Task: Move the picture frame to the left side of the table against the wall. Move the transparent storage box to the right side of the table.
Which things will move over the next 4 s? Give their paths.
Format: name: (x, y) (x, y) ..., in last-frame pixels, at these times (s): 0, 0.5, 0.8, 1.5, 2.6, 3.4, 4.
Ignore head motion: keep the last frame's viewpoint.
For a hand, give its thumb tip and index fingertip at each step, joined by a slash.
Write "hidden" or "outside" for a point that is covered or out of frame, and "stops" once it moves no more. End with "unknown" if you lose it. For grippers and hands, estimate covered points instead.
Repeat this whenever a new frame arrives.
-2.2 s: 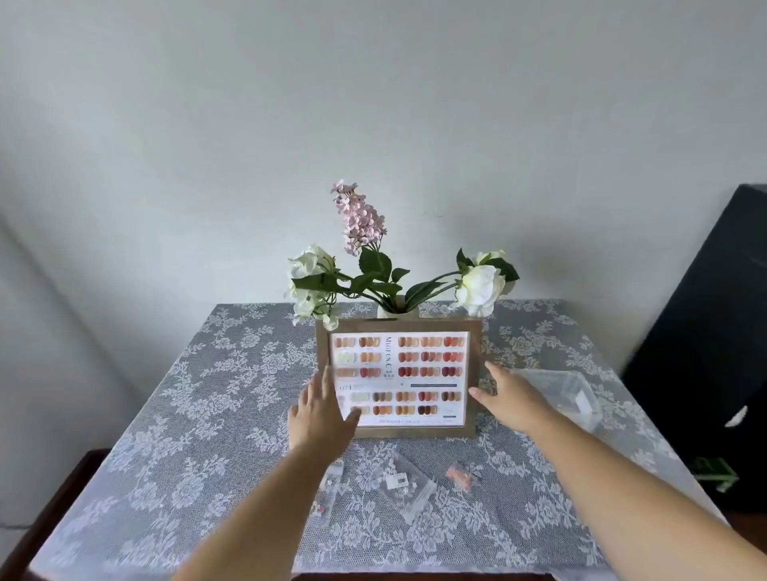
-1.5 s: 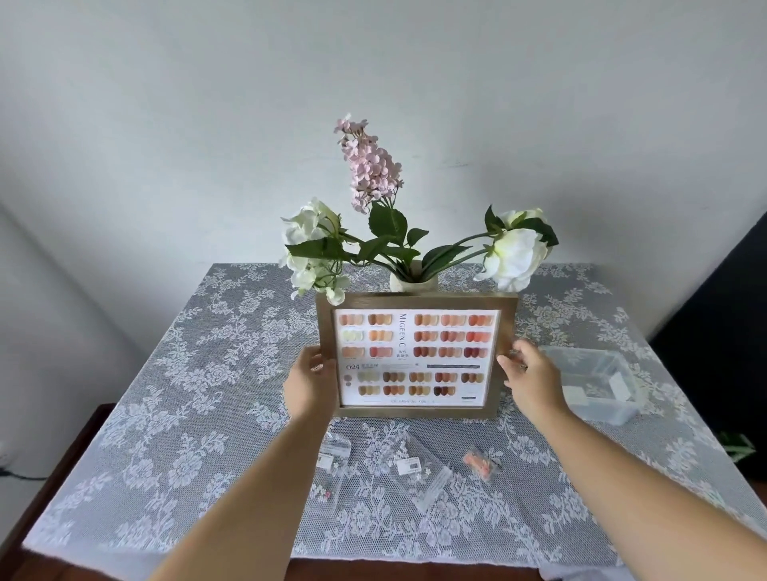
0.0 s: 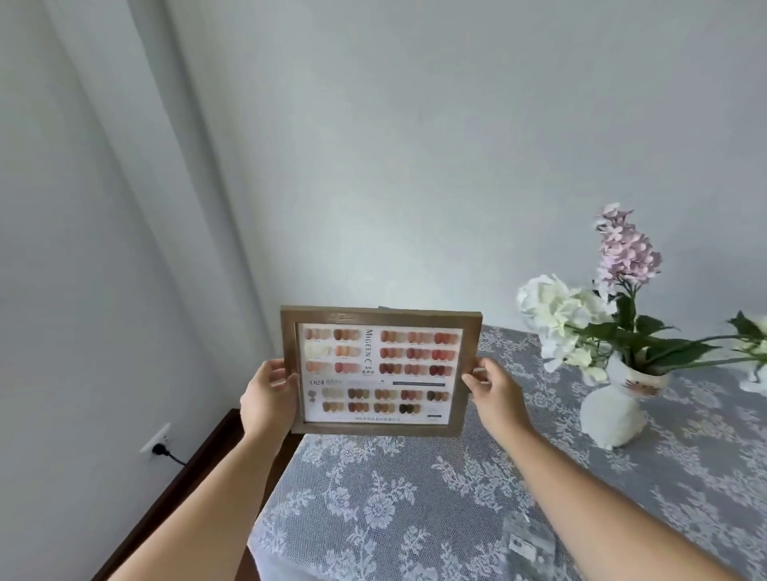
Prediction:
framed nail color chart: (379, 373) (409, 332) (428, 308) (441, 302) (435, 306) stops
clear bag of small beads: (529, 549) (529, 549) (529, 549) (529, 549) (529, 549) (529, 549) (536, 567)
left hand: (292, 372)/(290, 363) (340, 324)/(338, 317) (368, 297)/(367, 292) (386, 289)/(387, 285) (383, 298)/(379, 292) (543, 520)/(542, 479) (538, 525)/(532, 518)
right hand: (465, 374)/(466, 369) (480, 336)/(481, 331) (490, 316)/(498, 312) (497, 307)/(498, 307) (478, 323)/(491, 311) (649, 551)/(647, 517) outside/(630, 555)

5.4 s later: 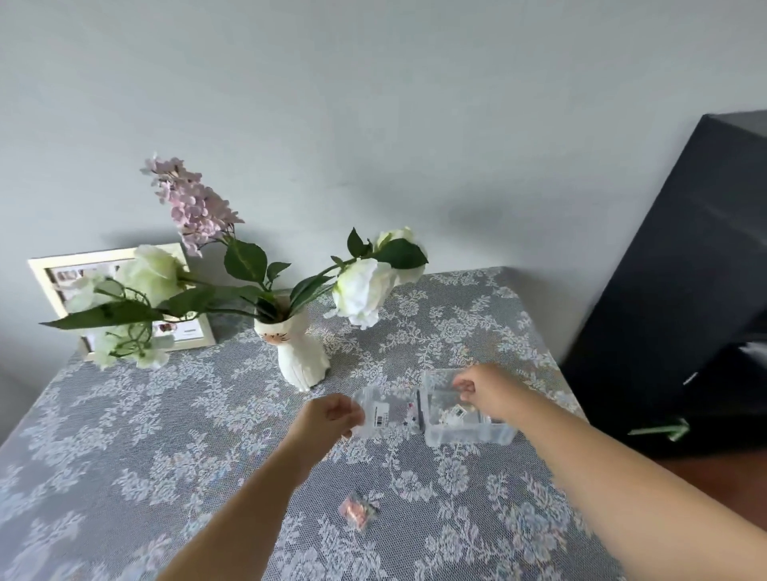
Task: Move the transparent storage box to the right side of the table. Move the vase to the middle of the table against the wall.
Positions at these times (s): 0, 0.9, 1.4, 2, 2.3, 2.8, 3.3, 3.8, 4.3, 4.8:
clear bag of small beads: (391, 412) (467, 410) hidden hidden hidden hidden hidden hidden hidden hidden
small bag of pink pieces: (356, 513) (356, 513) (356, 513) (359, 510) (363, 500) (433, 390) (447, 419) (447, 419) hidden hidden
left hand: (361, 421)/(360, 421) (448, 390)/(439, 375) (354, 498)/(363, 465) (361, 504)/(365, 495) (362, 486)/(368, 484) (432, 385)/(434, 384) (458, 394)/(461, 389) (381, 384)/(385, 370) (288, 389)/(279, 360) (288, 378)/(280, 345)
right hand: (465, 397)/(453, 386) (501, 425)/(496, 417) (444, 446)/(431, 365) (462, 442)/(443, 363) (464, 445)/(446, 360) (501, 445)/(483, 355) (504, 441)/(482, 358) (420, 394)/(414, 344) (320, 380)/(324, 341) (306, 374)/(315, 339)

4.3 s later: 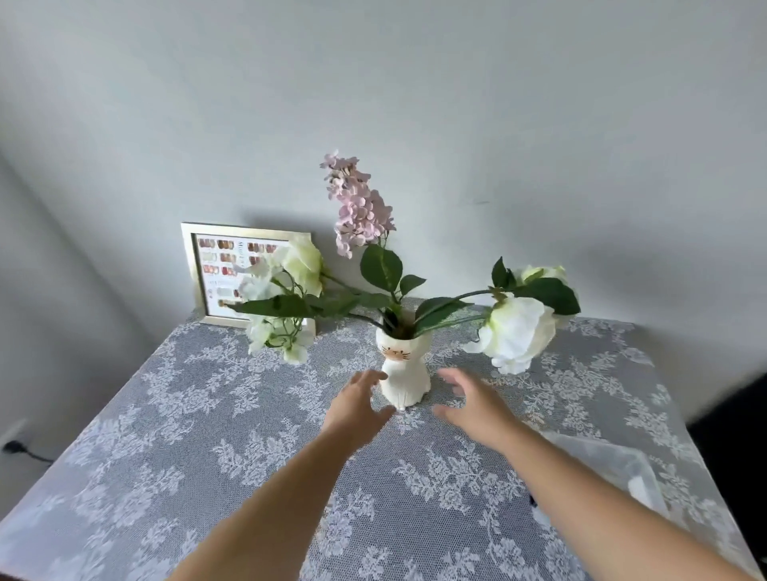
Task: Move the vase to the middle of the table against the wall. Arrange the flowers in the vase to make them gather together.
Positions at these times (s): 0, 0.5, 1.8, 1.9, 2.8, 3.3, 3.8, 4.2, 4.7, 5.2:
white cat-shaped vase: (404, 367) (403, 367) (413, 291) (414, 293) (406, 292) stops
white hydrangea stem: (271, 314) (271, 314) (271, 314) (271, 314) (271, 314) (271, 314) (320, 225) (350, 201) (389, 221) (380, 224)
large white rose: (518, 332) (518, 332) (518, 332) (518, 332) (518, 332) (494, 244) (492, 241) (461, 207) (427, 225) (446, 229)
left hand: (393, 408)/(387, 374) (390, 394)/(385, 356) (407, 312)/(399, 285) (406, 313)/(399, 286) (390, 322)/(389, 321) (317, 226)/(296, 228) (334, 236)/(323, 230) (350, 224)/(350, 218) (389, 243)/(386, 244) (380, 220)/(365, 211)
right hand: (431, 409)/(437, 367) (409, 395)/(421, 359) (416, 313)/(427, 289) (415, 315)/(427, 292) (439, 311)/(437, 309) (502, 240)/(517, 238) (487, 250)/(497, 265) (459, 228)/(465, 231) (435, 254)/(442, 257) (467, 225)/(477, 230)

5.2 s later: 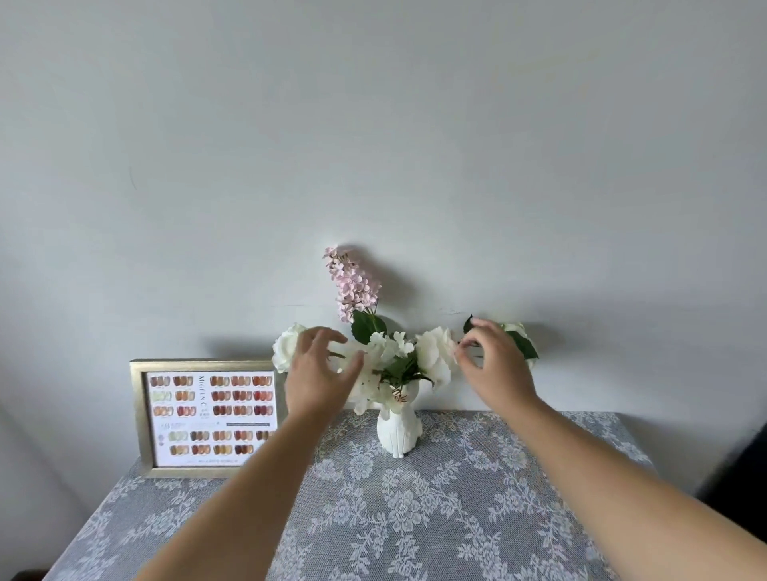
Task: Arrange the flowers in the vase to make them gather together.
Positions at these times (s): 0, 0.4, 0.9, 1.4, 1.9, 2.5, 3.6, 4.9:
large white rose: (436, 355) (436, 355) (436, 355) (436, 355) (436, 355) (435, 361) (416, 387) (416, 387)
white rose with dark leaves: (515, 341) (509, 345) (504, 340) (454, 289) (416, 310) (432, 324) (437, 330) (401, 324)
cream rose: (291, 349) (302, 351) (309, 354) (337, 331) (348, 337) (344, 341) (348, 339) (349, 334)
left hand: (365, 352)/(346, 342) (324, 347)/(282, 333) (317, 339)/(300, 353) (339, 319)/(330, 324) (402, 360)/(358, 331) (373, 369)/(353, 335) (366, 378)/(356, 333) (374, 374)/(362, 328)
right hand: (454, 348)/(464, 351) (503, 336)/(524, 329) (504, 333)/(511, 336) (447, 295)/(452, 280) (410, 322)/(417, 306) (430, 364)/(442, 363) (430, 334)/(438, 325) (392, 323)/(399, 322)

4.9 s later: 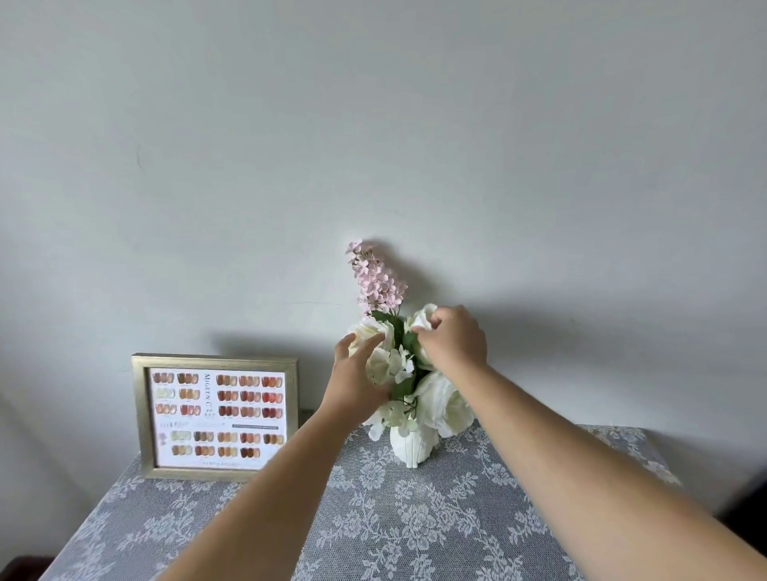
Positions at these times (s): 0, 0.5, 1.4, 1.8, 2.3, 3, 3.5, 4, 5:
white rose with dark leaves: (425, 329) (432, 343) (446, 347) (438, 348) (431, 345) (444, 353) (444, 353) (444, 353) (455, 347)
pink lilac stem: (378, 279) (378, 279) (378, 279) (378, 279) (378, 279) (378, 279) (392, 284) (388, 288) (385, 289)
left hand: (395, 383)/(383, 332) (394, 384)/(378, 334) (407, 378)/(363, 329) (411, 377)/(368, 332) (427, 377)/(398, 350) (418, 395)/(387, 348) (421, 376)/(387, 349) (425, 377)/(389, 347) (431, 381)/(389, 345)
right hand: (415, 327)/(423, 326) (444, 320)/(434, 318) (445, 367)/(443, 322) (429, 390)/(438, 350) (421, 379)/(430, 343) (408, 302)/(414, 301) (400, 325)/(421, 317) (402, 326)/(417, 319) (453, 338)/(459, 346)

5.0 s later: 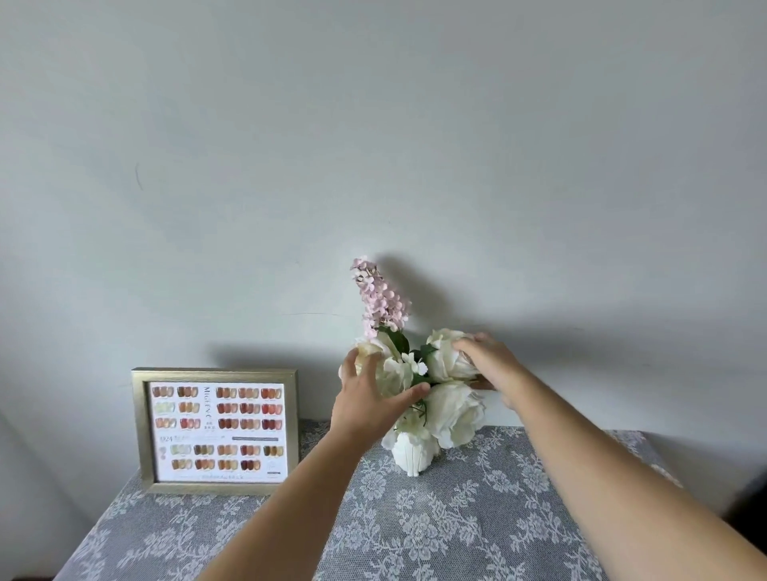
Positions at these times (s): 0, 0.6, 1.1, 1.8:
left hand: (428, 389)/(387, 354) (418, 387)/(379, 355) (408, 398)/(368, 354) (398, 415)/(364, 365)
right hand: (449, 345)/(455, 354) (437, 346)/(447, 329) (445, 368)/(449, 334) (468, 404)/(485, 366)

